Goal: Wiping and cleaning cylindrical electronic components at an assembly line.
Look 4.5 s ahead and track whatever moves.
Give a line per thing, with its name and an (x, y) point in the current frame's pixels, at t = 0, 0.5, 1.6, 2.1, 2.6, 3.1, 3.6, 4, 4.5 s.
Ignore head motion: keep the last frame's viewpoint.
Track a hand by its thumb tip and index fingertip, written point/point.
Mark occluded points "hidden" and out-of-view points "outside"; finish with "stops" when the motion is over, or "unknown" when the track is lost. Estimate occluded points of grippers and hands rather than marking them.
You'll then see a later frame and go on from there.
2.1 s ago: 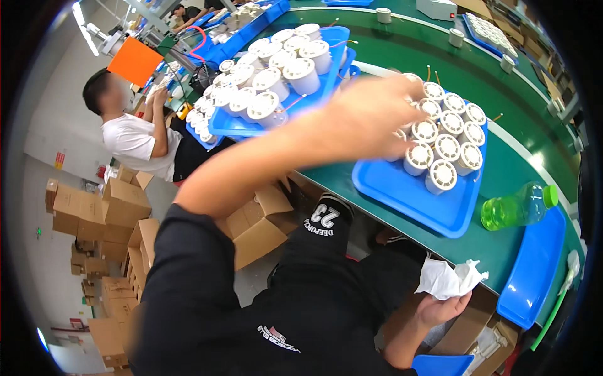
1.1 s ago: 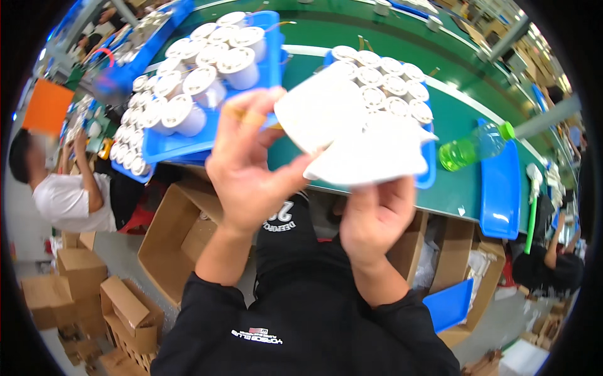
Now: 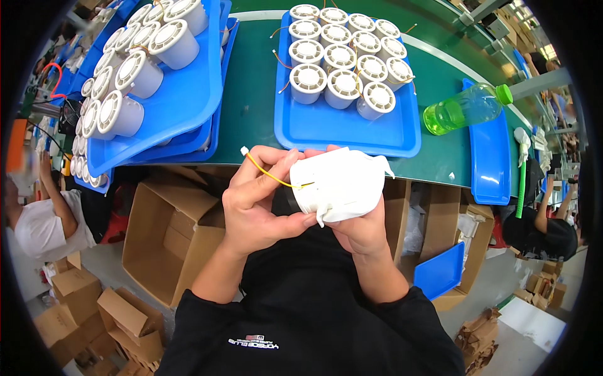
white wiping cloth: (353, 183) (344, 183) (363, 174) (412, 197) (415, 224) (380, 230) (367, 179) (364, 214) (364, 208)
white cylindrical component with wire: (318, 184) (312, 173) (323, 202) (279, 190) (317, 181) (335, 192) (328, 203) (333, 195) (333, 195)
left hand: (315, 214)/(302, 151) (304, 200)/(290, 144) (309, 224)/(308, 163) (267, 212)/(263, 162) (303, 208)/(297, 152) (324, 223)/(315, 165) (320, 228)/(309, 184) (322, 224)/(314, 182) (323, 221)/(314, 180)
right hand: (324, 217)/(328, 147) (313, 203)/(317, 160) (364, 179)/(338, 159) (442, 203)/(421, 168) (441, 259)/(444, 261) (420, 229)/(416, 228) (371, 208)/(368, 195) (356, 234)/(362, 209) (355, 229)/(354, 209)

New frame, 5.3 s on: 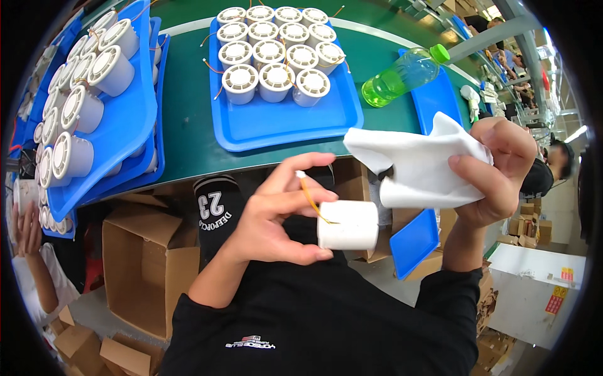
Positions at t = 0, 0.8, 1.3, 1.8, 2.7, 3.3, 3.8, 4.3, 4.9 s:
white wiping cloth: (424, 167) (380, 171) (375, 151) (327, 162) (306, 154) (395, 145) (405, 160) (334, 252) (316, 245)
white cylindrical component with wire: (348, 226) (358, 250) (306, 179) (294, 171) (268, 155) (306, 194) (308, 213) (309, 220) (310, 242)
left hand: (327, 253)/(338, 197) (325, 279)/(355, 217) (298, 201)/(291, 161) (297, 196)/(272, 158) (233, 168)/(262, 147) (296, 220)/(278, 178) (298, 245)/(294, 239) (301, 255)/(298, 246) (296, 264)/(296, 257)
right hand: (440, 167)/(451, 154) (399, 175)/(401, 140) (377, 153)/(390, 133) (312, 174)/(324, 150) (295, 159)/(306, 145) (401, 134)/(389, 121) (412, 159)/(406, 149) (334, 252)/(332, 238) (321, 254)/(309, 240)

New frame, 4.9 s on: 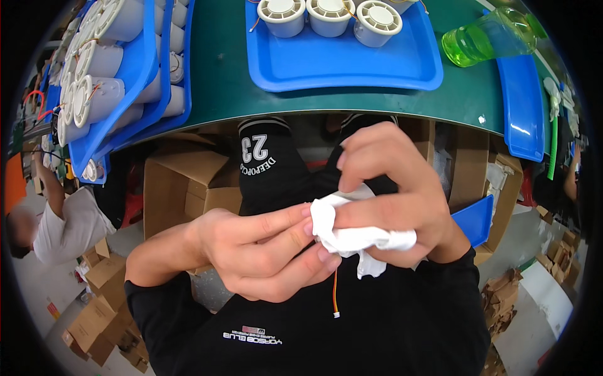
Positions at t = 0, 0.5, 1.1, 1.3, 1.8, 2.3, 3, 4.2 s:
white wiping cloth: (351, 233) (386, 213) (415, 208) (371, 228) (375, 201) (374, 189) (390, 160) (435, 146)
white cylindrical component with wire: (347, 224) (353, 252) (338, 215) (331, 214) (344, 190) (341, 176) (325, 162) (369, 148)
left hand: (323, 246)/(322, 241) (322, 285)/(321, 279) (320, 251)/(316, 247) (319, 248)/(322, 248) (304, 197)/(310, 178) (332, 214)/(319, 153) (313, 190)/(308, 150) (337, 165)/(349, 151)
right hand: (354, 245)/(343, 226) (360, 204)/(347, 213) (435, 210)/(393, 184) (409, 280)/(360, 206) (366, 212)/(377, 184) (371, 191)/(377, 173) (393, 171)/(398, 145) (443, 150)/(446, 132)

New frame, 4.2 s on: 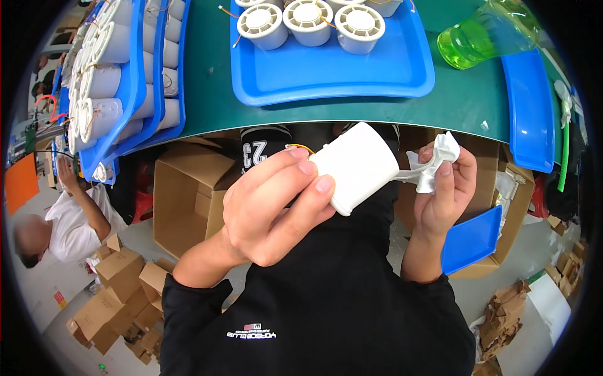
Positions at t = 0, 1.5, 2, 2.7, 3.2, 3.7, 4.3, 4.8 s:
white wiping cloth: (435, 162) (398, 168) (360, 168) (315, 211) (345, 226) (320, 230) (435, 161) (359, 166)
white cylindrical component with wire: (354, 167) (409, 19) stops
white cylindrical component with wire: (100, 118) (114, 93) (58, 92) (304, 214) (302, 247) (284, 178) (276, 138) (290, 127)
left hand: (323, 183)/(326, 173) (109, 114)/(118, 60) (69, 120)/(54, 60) (286, 227)/(295, 182) (286, 270)/(286, 201) (290, 209)/(252, 172) (250, 163)/(270, 125) (249, 148)/(288, 119)
right hand: (444, 166)/(448, 146) (411, 162)/(414, 146) (367, 166)/(380, 155) (321, 195)/(306, 179) (312, 209)/(306, 199) (302, 195)/(300, 173) (461, 158)/(453, 114) (381, 155)/(384, 134)

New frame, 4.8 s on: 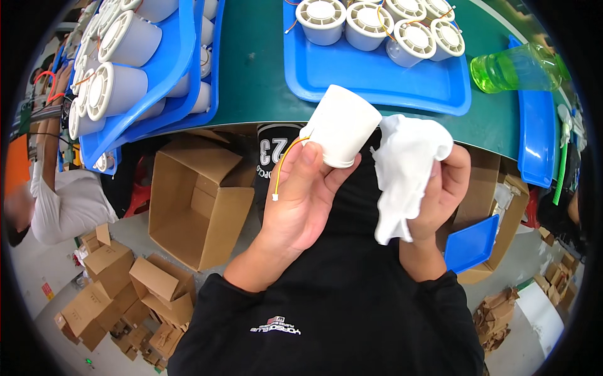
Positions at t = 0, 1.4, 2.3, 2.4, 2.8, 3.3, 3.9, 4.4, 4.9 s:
white wiping cloth: (407, 169) (471, 145) (491, 100) (357, 131) (374, 209) (355, 185) (405, 169) (367, 167) (400, 165)
white cylindrical component with wire: (340, 125) (325, 57) stops
white cylindrical component with wire: (130, 39) hidden (282, 83) (330, 159) (353, 216) (346, 189) (327, 140) (351, 181) (347, 171)
left hand: (301, 141)/(329, 116) (215, 26)/outside (223, 139)/(207, 9) (301, 186)/(327, 102) (338, 237)/(369, 204) (324, 216)/(341, 196) (314, 177)/(311, 148) (339, 194)/(329, 157) (342, 204)/(320, 164)
right hand: (428, 161)/(431, 143) (499, 149)/(493, 139) (478, 160)/(502, 120) (365, 200)/(389, 176) (372, 191)/(363, 178) (371, 150)/(331, 156) (451, 151)/(413, 123) (361, 208)/(359, 189) (395, 179)/(405, 167)

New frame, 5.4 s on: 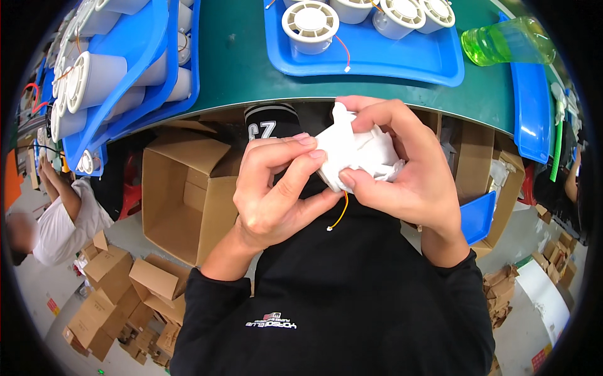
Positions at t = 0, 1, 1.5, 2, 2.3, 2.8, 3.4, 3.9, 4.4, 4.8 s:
white wiping cloth: (360, 150) (355, 152) (366, 166) (359, 255) (358, 254) (362, 250) (363, 248) (364, 244) (363, 228) (360, 229)
white cylindrical component with wire: (345, 164) (341, 167) (337, 178) (330, 254) (331, 253) (336, 251) stops
left hand: (332, 179)/(322, 150) (324, 186)/(326, 154) (325, 200)/(331, 159) (314, 272)/(331, 219) (317, 271)/(335, 222) (321, 270)/(341, 218) (324, 271)/(344, 219) stops
right hand: (357, 172)/(362, 128) (345, 175)/(358, 132) (368, 174)/(364, 144) (364, 254)/(372, 256) (359, 261)/(382, 258) (365, 255)/(377, 252) (362, 254)/(381, 254) (367, 256)/(380, 253) (371, 258)/(383, 255) (364, 256)/(382, 254)

